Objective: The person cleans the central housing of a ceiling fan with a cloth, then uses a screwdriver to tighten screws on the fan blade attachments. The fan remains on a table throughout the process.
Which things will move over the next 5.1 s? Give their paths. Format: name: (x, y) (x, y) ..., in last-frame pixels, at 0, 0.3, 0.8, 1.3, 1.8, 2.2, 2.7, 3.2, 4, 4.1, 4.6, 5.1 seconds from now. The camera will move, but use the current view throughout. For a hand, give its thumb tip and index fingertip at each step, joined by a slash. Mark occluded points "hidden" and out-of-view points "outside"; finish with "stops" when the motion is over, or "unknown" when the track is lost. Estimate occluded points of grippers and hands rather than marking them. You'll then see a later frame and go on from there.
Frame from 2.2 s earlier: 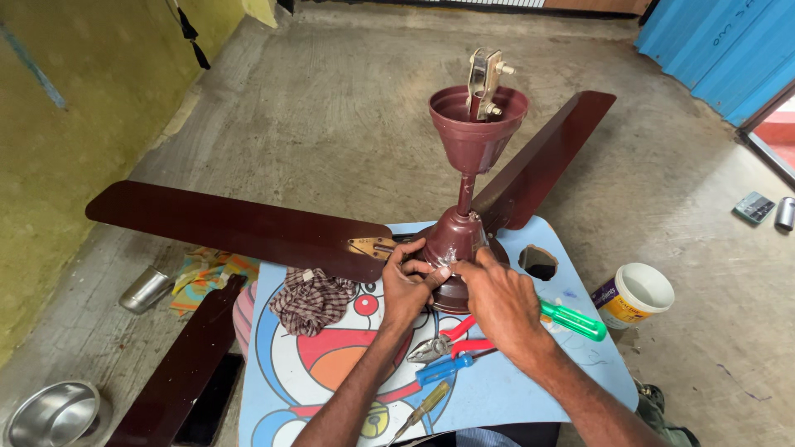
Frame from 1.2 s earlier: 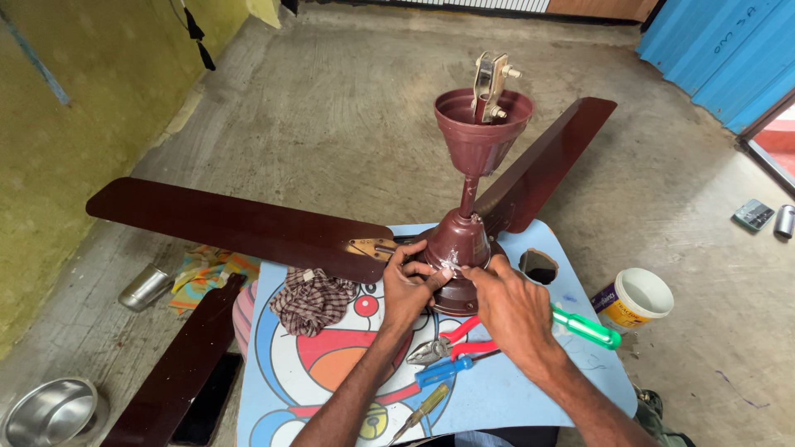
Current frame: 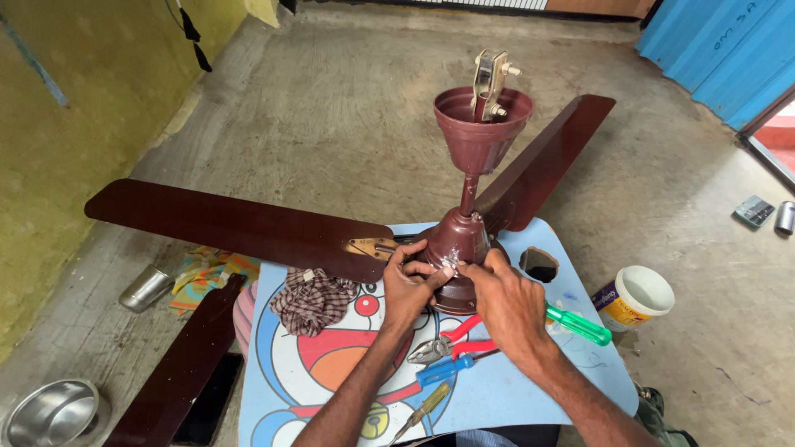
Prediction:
green-handled screwdriver: (554, 314) (557, 319) (559, 327) (558, 329) (558, 326) (558, 329) (558, 327) (546, 328) (560, 340) (556, 338) (553, 332) (582, 328)
right hand: (477, 282)/(462, 266) (480, 283)/(466, 268) (476, 288)/(466, 271) (477, 284)/(468, 269) (475, 286)/(467, 272) (473, 286)/(465, 271) (477, 288)/(466, 274) (468, 286)/(457, 271) (476, 290)/(467, 275) (472, 287)/(463, 271) (467, 283)/(459, 267) (489, 287)/(480, 271)

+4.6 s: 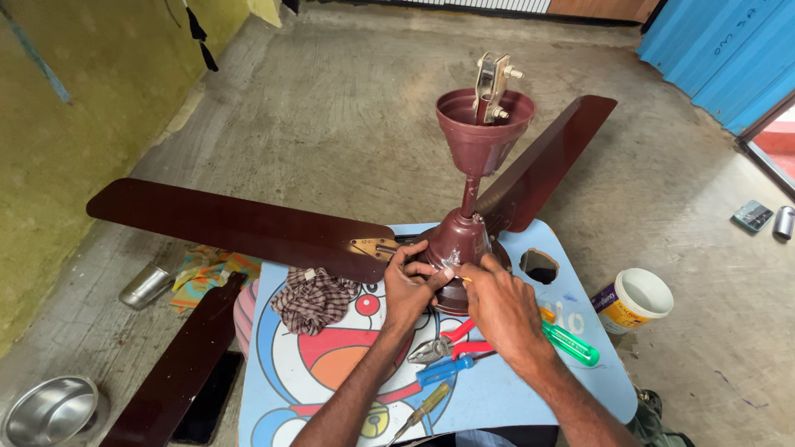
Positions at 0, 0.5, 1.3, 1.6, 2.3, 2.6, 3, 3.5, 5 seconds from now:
green-handled screwdriver: (553, 334) (582, 331) (576, 327) (574, 324) (576, 321) (565, 319) (561, 338) (562, 341) (579, 336)
left hand: (450, 273)/(427, 247) (448, 272)/(427, 243) (449, 272)/(427, 243) (450, 273)/(428, 244) (449, 273)/(426, 244) (449, 274)/(427, 244) (450, 272)/(426, 244) (450, 271)/(426, 244) (434, 264)/(427, 243)
right hand: (468, 284)/(459, 269) (489, 289)/(481, 273) (484, 287)/(474, 272) (483, 286)/(475, 273) (485, 288)/(477, 274) (477, 284)/(467, 272) (482, 284)/(473, 266) (480, 288)/(474, 274) (491, 294)/(482, 276)

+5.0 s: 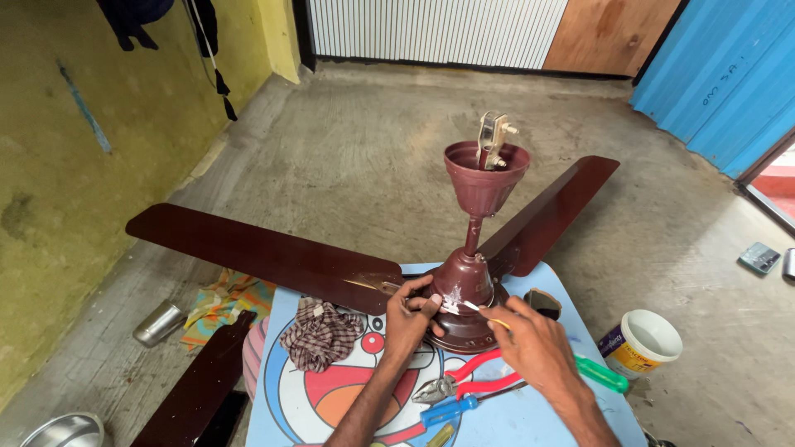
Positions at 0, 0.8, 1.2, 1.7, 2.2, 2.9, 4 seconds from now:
green-handled screwdriver: (580, 365) (526, 386) (513, 381) (521, 379) stops
checkered cloth: (320, 335) (335, 324) (325, 343) (391, 394) (386, 377) (403, 322) (418, 283)
left hand: (439, 296)/(432, 276) (342, 332)/(328, 338) (303, 346)/(297, 332) (374, 355)/(377, 364) (351, 386)/(367, 379) (411, 297)/(405, 281) (456, 324)/(442, 298)
right hand: (494, 325)/(485, 308) (451, 384)/(435, 368) (438, 387)/(429, 373) (398, 362)/(395, 349) (412, 324)/(407, 307) (464, 256)/(450, 239) (454, 238)/(459, 254)

